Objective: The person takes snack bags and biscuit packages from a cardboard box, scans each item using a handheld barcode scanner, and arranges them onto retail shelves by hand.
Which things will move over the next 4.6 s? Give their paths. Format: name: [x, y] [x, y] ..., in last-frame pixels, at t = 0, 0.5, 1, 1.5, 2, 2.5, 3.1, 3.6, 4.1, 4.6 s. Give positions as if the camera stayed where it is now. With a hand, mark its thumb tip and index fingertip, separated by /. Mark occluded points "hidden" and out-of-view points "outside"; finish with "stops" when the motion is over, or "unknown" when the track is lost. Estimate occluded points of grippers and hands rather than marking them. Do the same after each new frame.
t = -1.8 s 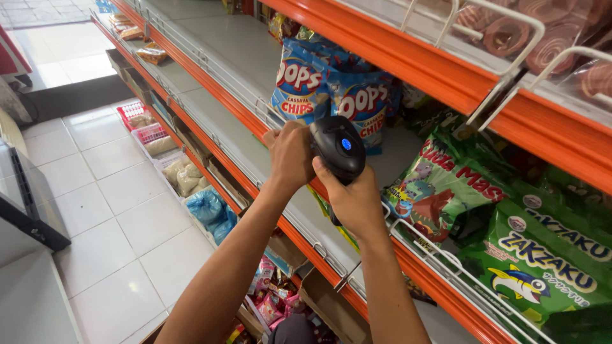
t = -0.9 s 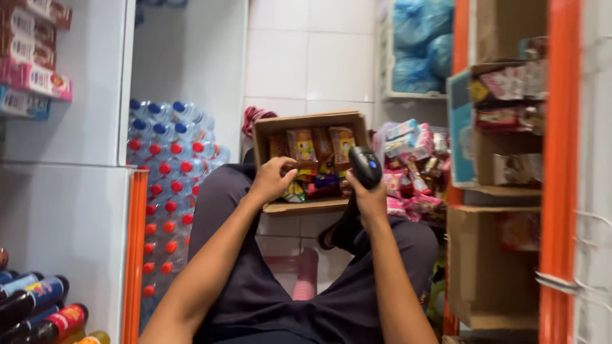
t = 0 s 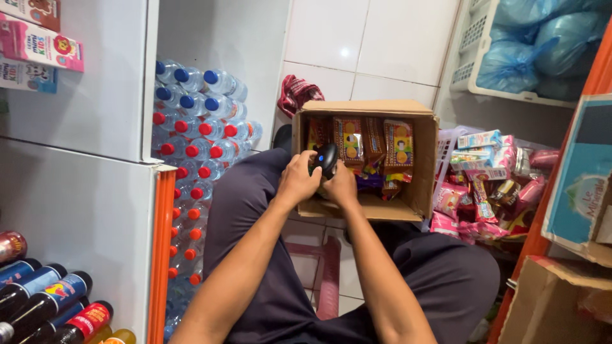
black handheld barcode scanner: [326, 161] [341, 161] [406, 192] [439, 187] [448, 200] [453, 172] [487, 214] [465, 210] [491, 214] [491, 211]
green Miko snack bag: [314, 172] [322, 187] [356, 194] [383, 197] [380, 183] [387, 212] [399, 226] [394, 218] [400, 228] [400, 227]
left hand: [319, 169]/[313, 154] [321, 169]/[313, 153] [357, 196]/[347, 170] [377, 208]/[363, 148] [382, 196]/[357, 153] [390, 226]/[389, 177] [399, 222]/[395, 198] [394, 199]/[386, 182] [406, 215]/[401, 195] [396, 206]/[396, 197]
right hand: [317, 175]/[327, 167] [333, 177]/[339, 169] [400, 186]/[392, 186] [412, 181]/[414, 172] [406, 203]/[424, 191] [427, 191]/[432, 174] [435, 214]/[458, 191] [417, 218]/[437, 196] [448, 210]/[467, 199] [448, 211]/[467, 196]

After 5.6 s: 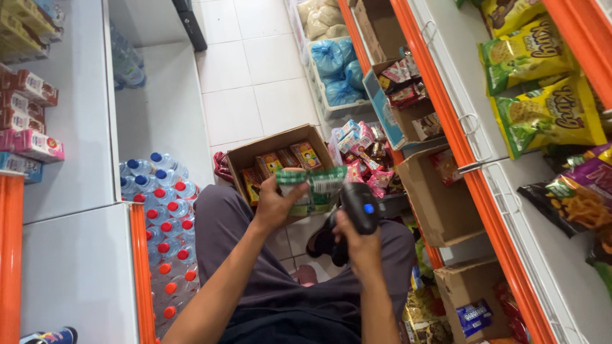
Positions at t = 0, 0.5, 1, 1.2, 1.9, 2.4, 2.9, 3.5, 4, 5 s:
black handheld barcode scanner: [358, 209] [404, 207] [470, 274] [505, 314] outside outside outside [376, 204] [303, 205] [326, 194]
green Miko snack bag: [312, 191] [352, 209] [438, 212] [503, 242] outside outside outside hidden hidden hidden
brown Walens biscuit package: [270, 165] [270, 165] [270, 165] [270, 165] [270, 165] [270, 165] [270, 165] [270, 165] [270, 165] [303, 140]
left hand: [307, 185]/[305, 181] [339, 251]/[352, 222] [406, 223]/[414, 165] [454, 248]/[476, 194] outside outside outside [330, 197]/[331, 192] [288, 225]/[281, 220] [286, 169]/[284, 174]
right hand: [335, 214]/[337, 213] [372, 220]/[384, 207] [433, 255]/[460, 243] [466, 296]/[512, 277] outside outside outside [357, 213]/[358, 204] [296, 214]/[303, 206] [313, 199]/[315, 202]

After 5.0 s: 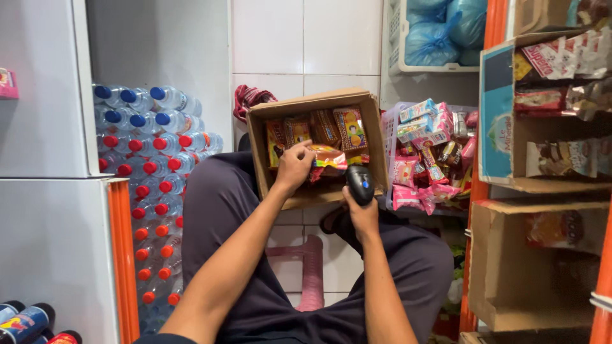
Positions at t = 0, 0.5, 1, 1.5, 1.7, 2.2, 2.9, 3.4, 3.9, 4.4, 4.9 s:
black handheld barcode scanner: [360, 185] [380, 190] [376, 197] [377, 194] [360, 189] [331, 166] [266, 130] [266, 129] [292, 133] [295, 149] [343, 160]
open cardboard box of biscuits: [318, 148] [318, 148] [318, 148] [318, 148] [318, 148] [318, 148] [318, 148] [318, 148] [318, 148] [318, 148] [294, 154]
red checked cloth: [251, 98] [251, 98] [251, 98] [251, 98] [251, 98] [251, 98] [251, 107] [259, 102] [211, 65] [236, 103] [235, 84]
brown Walens biscuit package: [325, 158] [334, 225] [309, 273] [289, 271] [274, 245] [272, 165] hidden hidden hidden hidden [283, 131]
left hand: [312, 151]/[310, 156] [293, 192]/[304, 192] [289, 209]/[296, 195] [293, 193]/[294, 174] [304, 201]/[308, 176] [295, 194]/[293, 173] [263, 135]/[263, 131] [266, 136]/[260, 131] [241, 124]/[242, 125] [254, 145]/[260, 136] [254, 160]/[249, 156]
right hand: [342, 191]/[345, 192] [369, 188]/[367, 178] [354, 204]/[363, 188] [359, 194]/[360, 187] [347, 192]/[343, 188] [315, 178]/[320, 176] [252, 135]/[259, 137] [250, 130]/[258, 132] [275, 134]/[281, 133] [280, 154]/[281, 151] [341, 168]/[351, 158]

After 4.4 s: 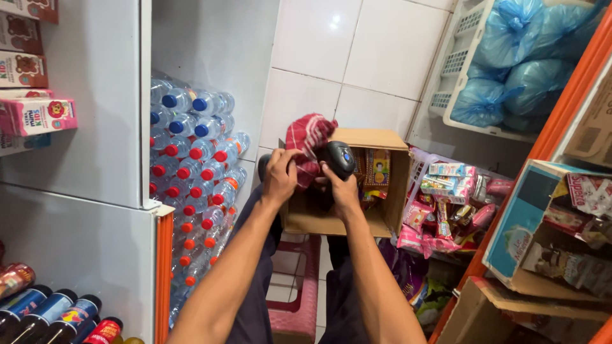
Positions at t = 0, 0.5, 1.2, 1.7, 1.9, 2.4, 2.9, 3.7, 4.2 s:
black handheld barcode scanner: [338, 161] [394, 169] [390, 159] [405, 180] [418, 188] [427, 220] outside outside outside
open cardboard box of biscuits: [349, 183] [343, 170] [338, 165] [349, 177] [363, 179] [389, 181] [385, 290] outside outside
red checked cloth: [309, 141] [310, 120] [310, 120] [310, 120] [310, 120] [310, 120] [310, 120] [310, 120] [420, 325]
left hand: [293, 161]/[300, 150] [287, 171]/[279, 167] [275, 164]/[269, 166] [296, 150]/[292, 153] [320, 142]/[312, 150] [378, 125]/[369, 129] [417, 246]/[407, 242] [378, 321]/[371, 320] outside
right hand: [324, 168]/[322, 163] [393, 177]/[405, 166] [387, 174]/[392, 167] [398, 199]/[403, 196] [409, 202]/[417, 203] [411, 225]/[416, 240] [384, 343]/outside outside outside

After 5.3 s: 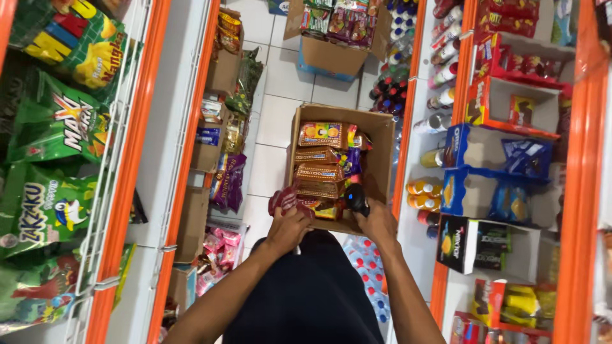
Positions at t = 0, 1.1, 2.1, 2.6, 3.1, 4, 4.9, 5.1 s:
black handheld barcode scanner: [356, 199] [316, 307] outside outside outside outside outside outside
open cardboard box of biscuits: [341, 167] [316, 264] [310, 328] outside outside [304, 343] outside outside
red checked cloth: [287, 202] [259, 290] [247, 339] outside outside [258, 340] outside outside
brown Walens biscuit package: [318, 188] [318, 188] [318, 188] [318, 188] [318, 188] [318, 188] [318, 188] [292, 321]
left hand: [311, 229]/[311, 224] [283, 331]/[279, 325] outside outside outside outside outside outside/[296, 336]
right hand: [358, 212]/[365, 201] [313, 324]/[322, 310] outside outside outside outside outside outside

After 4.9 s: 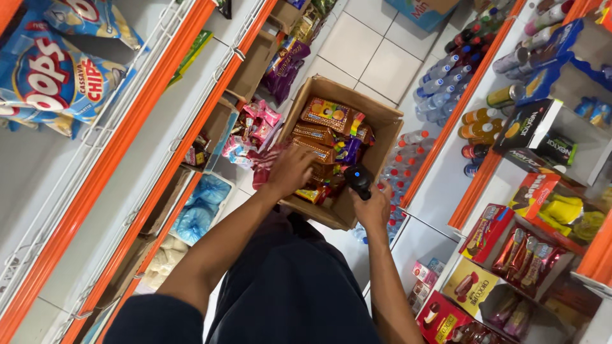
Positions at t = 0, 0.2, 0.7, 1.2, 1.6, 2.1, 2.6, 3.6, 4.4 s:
black handheld barcode scanner: [359, 181] [358, 185] [369, 199] [341, 197] [330, 212] [328, 223] [365, 184] [142, 239] outside
brown Walens biscuit package: [316, 167] [315, 158] [318, 170] [299, 201] [287, 209] [308, 174] [308, 172] outside outside
left hand: [308, 170]/[313, 150] [314, 174]/[326, 147] [312, 183]/[322, 164] [276, 218]/[280, 190] [281, 215]/[277, 175] [305, 199]/[286, 157] [313, 197]/[288, 162] outside outside
right hand: [351, 190]/[363, 183] [349, 196]/[361, 191] [362, 194]/[360, 191] [317, 207]/[332, 188] [311, 220]/[323, 206] [312, 235]/[322, 219] [348, 192]/[351, 183] [150, 279]/[128, 240] outside

